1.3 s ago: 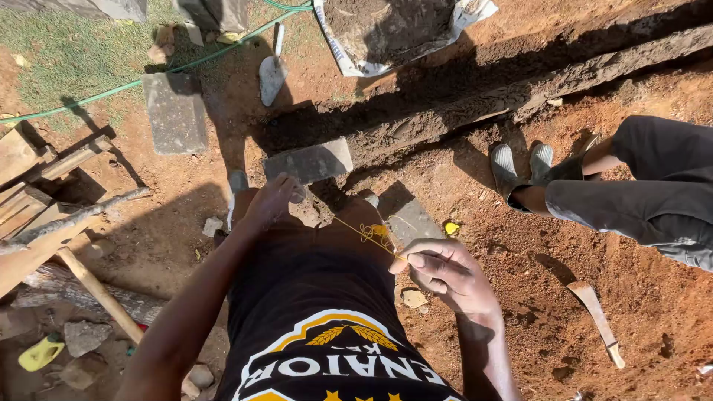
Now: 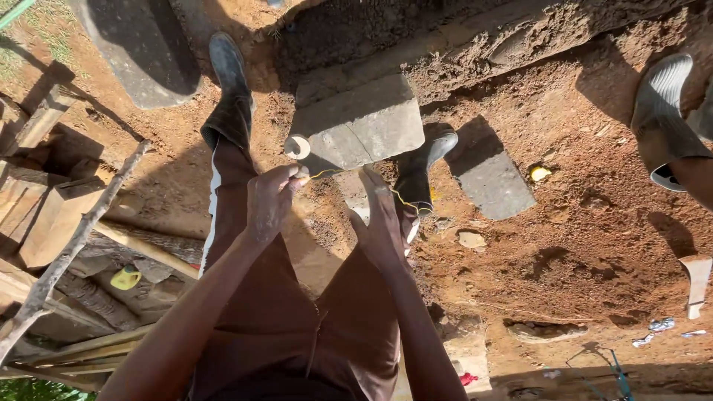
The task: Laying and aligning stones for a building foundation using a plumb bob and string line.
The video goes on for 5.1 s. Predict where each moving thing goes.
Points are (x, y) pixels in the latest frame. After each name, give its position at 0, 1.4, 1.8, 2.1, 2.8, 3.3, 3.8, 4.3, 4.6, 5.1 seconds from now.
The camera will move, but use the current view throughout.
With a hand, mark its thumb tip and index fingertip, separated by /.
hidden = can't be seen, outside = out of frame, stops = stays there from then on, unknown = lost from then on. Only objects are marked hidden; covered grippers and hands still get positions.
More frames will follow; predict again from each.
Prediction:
whitish plumb bob: (296, 147) hidden hidden hidden (352, 78) (380, 74) (365, 71) (390, 68) (392, 69) (400, 67)
yellow string: (362, 178) hidden hidden hidden (351, 120) (371, 121) (348, 132) (375, 125) (380, 128) (403, 138)
small dark round spacer with a hole: hidden hidden (285, 26) (281, 20) (313, 71) (375, 108) stops
left hand: (307, 176)/(304, 168) (285, 41)/(291, 44) (303, 36)/(291, 22) (302, 33)/(291, 21) (311, 72)/(301, 74) (352, 100)/(347, 95) (362, 83)/(351, 75) (382, 82)/(377, 72) (381, 81)/(380, 74) (387, 78)/(383, 74)

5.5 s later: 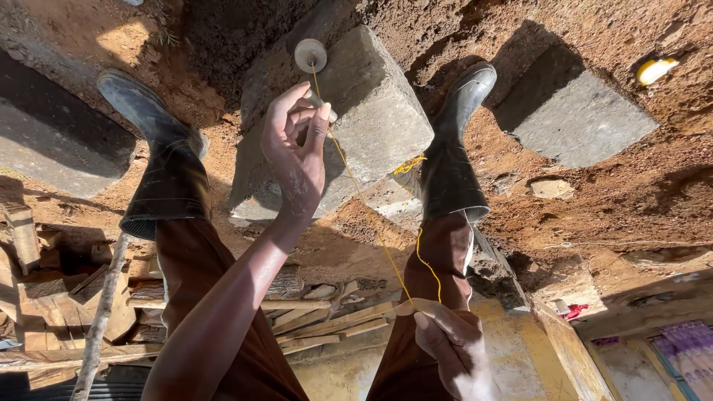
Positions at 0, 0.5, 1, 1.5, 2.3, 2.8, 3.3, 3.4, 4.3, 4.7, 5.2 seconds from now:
whitish plumb bob: (311, 55) (315, 56) (313, 53) (306, 52) (292, 40) (299, 41) (302, 43) (304, 44) (240, 28) (207, 11) (244, 16)
yellow string: (377, 228) (378, 213) (374, 164) (346, 148) (343, 152) (344, 138) (352, 143) (353, 146) (341, 190) (345, 208) (368, 212)
left hand: (324, 107)/(311, 87) (329, 117)/(310, 91) (353, 124)/(303, 80) (349, 129)/(299, 87) (344, 121)/(297, 78) (346, 116)/(302, 77) (350, 119)/(300, 74) (342, 113)/(301, 77) (317, 123)/(282, 90) (300, 124)/(274, 93) (317, 123)/(279, 91)
right hand: (420, 316)/(401, 311) (426, 307)/(405, 305) (409, 205)/(401, 208) (448, 123)/(438, 122) outside (349, 160)/(356, 152) (362, 159)/(369, 161) (364, 162)/(370, 168) (386, 262)/(376, 266) (395, 280)/(384, 285) (418, 277)/(407, 280)

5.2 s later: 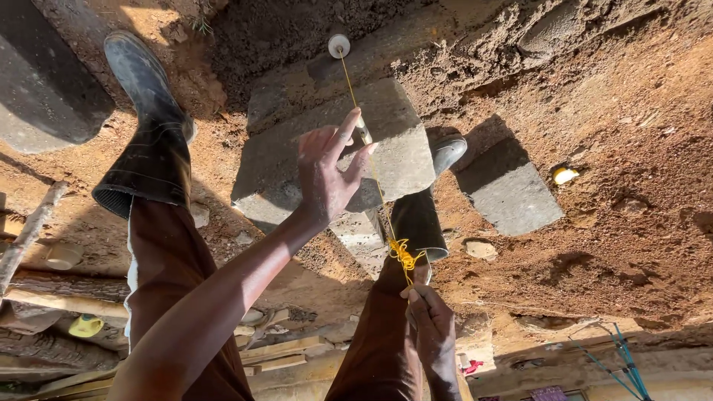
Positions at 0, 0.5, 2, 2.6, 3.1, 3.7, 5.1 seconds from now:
yellow string: (391, 228) (386, 225) (385, 221) (379, 216) (381, 217) (380, 211) hidden
right hand: (414, 293)/(401, 296) (403, 280)/(390, 284) (401, 275)/(389, 278) (398, 273)/(388, 279) (399, 274)/(389, 278) (394, 258)/(385, 263) unknown

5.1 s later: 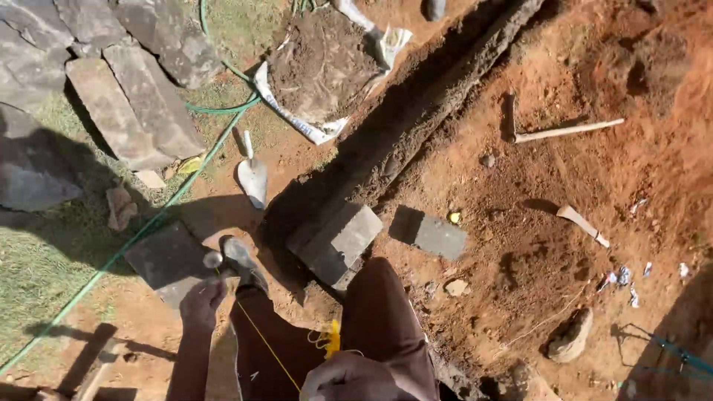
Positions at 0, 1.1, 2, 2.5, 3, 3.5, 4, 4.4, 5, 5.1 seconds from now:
whitish plumb bob: (212, 260) hidden (303, 283) (323, 236) (334, 209) (393, 256) (372, 247) (382, 278) (395, 319) (423, 347)
yellow string: (273, 351) (397, 328) outside (429, 388) (426, 354) (411, 300) (384, 294) (363, 294) (392, 379) (417, 393)
left hand: (217, 280)/(216, 281) (285, 191)/(280, 192) (310, 286)/(308, 287) (333, 226)/(322, 228) (358, 163)/(345, 162) (409, 250)/(412, 249) (375, 214)/(365, 212) (321, 163)/(314, 164) (422, 292)/(414, 290) (448, 323)/(437, 321)
right hand: (308, 395)/outside (500, 388)/(482, 389) outside outside outside (406, 338)/(429, 310) (404, 362)/(391, 361) outside outside outside

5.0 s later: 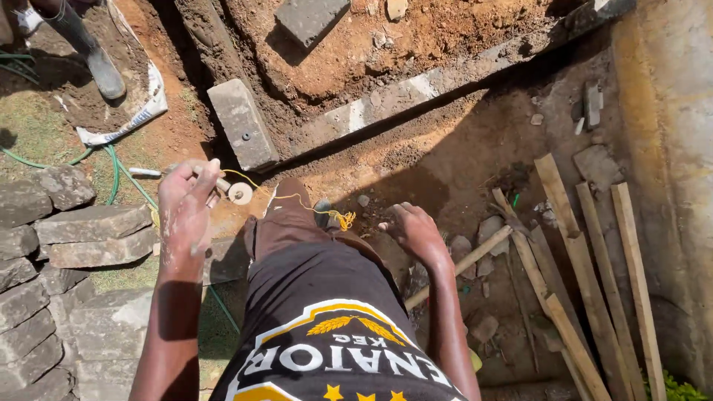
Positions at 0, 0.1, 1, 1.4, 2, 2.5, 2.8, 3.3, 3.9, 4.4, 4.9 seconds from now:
whitish plumb bob: (239, 193) (265, 176) (639, 69) (709, 29) (635, 90) (653, 58) (673, 45) (694, 39) (685, 46) (673, 59) (661, 64)
yellow string: (299, 202) (309, 188) (616, 34) (644, 28) hidden hidden hidden hidden hidden hidden (646, 90)
left hand: (212, 163)/(215, 166) (242, 147)/(245, 152) outside (646, 29)/(634, 48) (617, 103)/(608, 90) (630, 60)/(622, 72) (663, 42)/(655, 55) (678, 31)/(669, 56) (691, 30)/(676, 47) (659, 45)/(653, 74) (630, 56)/(637, 84)
right hand: (386, 229)/(387, 213) (386, 214)/(386, 196) (635, 78)/(626, 58) (691, 49)/(699, 10) (665, 72)/(626, 81) (664, 71)/(661, 38) (701, 25)/(657, 55) (693, 61)/(694, 19) outside/(651, 34) (664, 75)/(673, 44) (641, 72)/(662, 51)

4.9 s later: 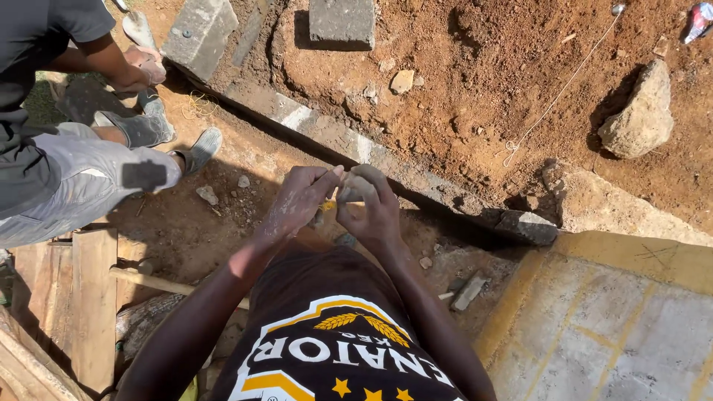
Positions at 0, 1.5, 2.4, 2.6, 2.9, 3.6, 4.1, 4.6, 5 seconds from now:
whitish plumb bob: (352, 196) (219, 61) (258, 83) (295, 113) (338, 192) (331, 261) (324, 259) (316, 258) (309, 264)
yellow string: (328, 206) (242, 164) (189, 218) (191, 226) (218, 235) (226, 266) (214, 271) (190, 270) (192, 269)
small dark round spacer with a hole: (186, 33) (186, 33) (247, 48) (279, 78) (304, 176) (296, 251) (268, 263) (279, 249) (273, 260)
left hand: (337, 167)/(330, 198) (185, 139)/(190, 144) (163, 186)/(160, 181) (177, 262)/(168, 258) (221, 233)/(224, 234) (292, 264)/(283, 260) (282, 258)/(281, 256) (248, 253)/(251, 243) (254, 253)/(250, 242)
right hand: (342, 193)/(349, 180) (215, 63)/(215, 49) (266, 56)/(247, 59) (297, 85)/(275, 92) (318, 175)/(306, 168) (311, 247)/(300, 237) (282, 265)/(275, 245) (297, 231)/(281, 238) (290, 246)/(277, 242)

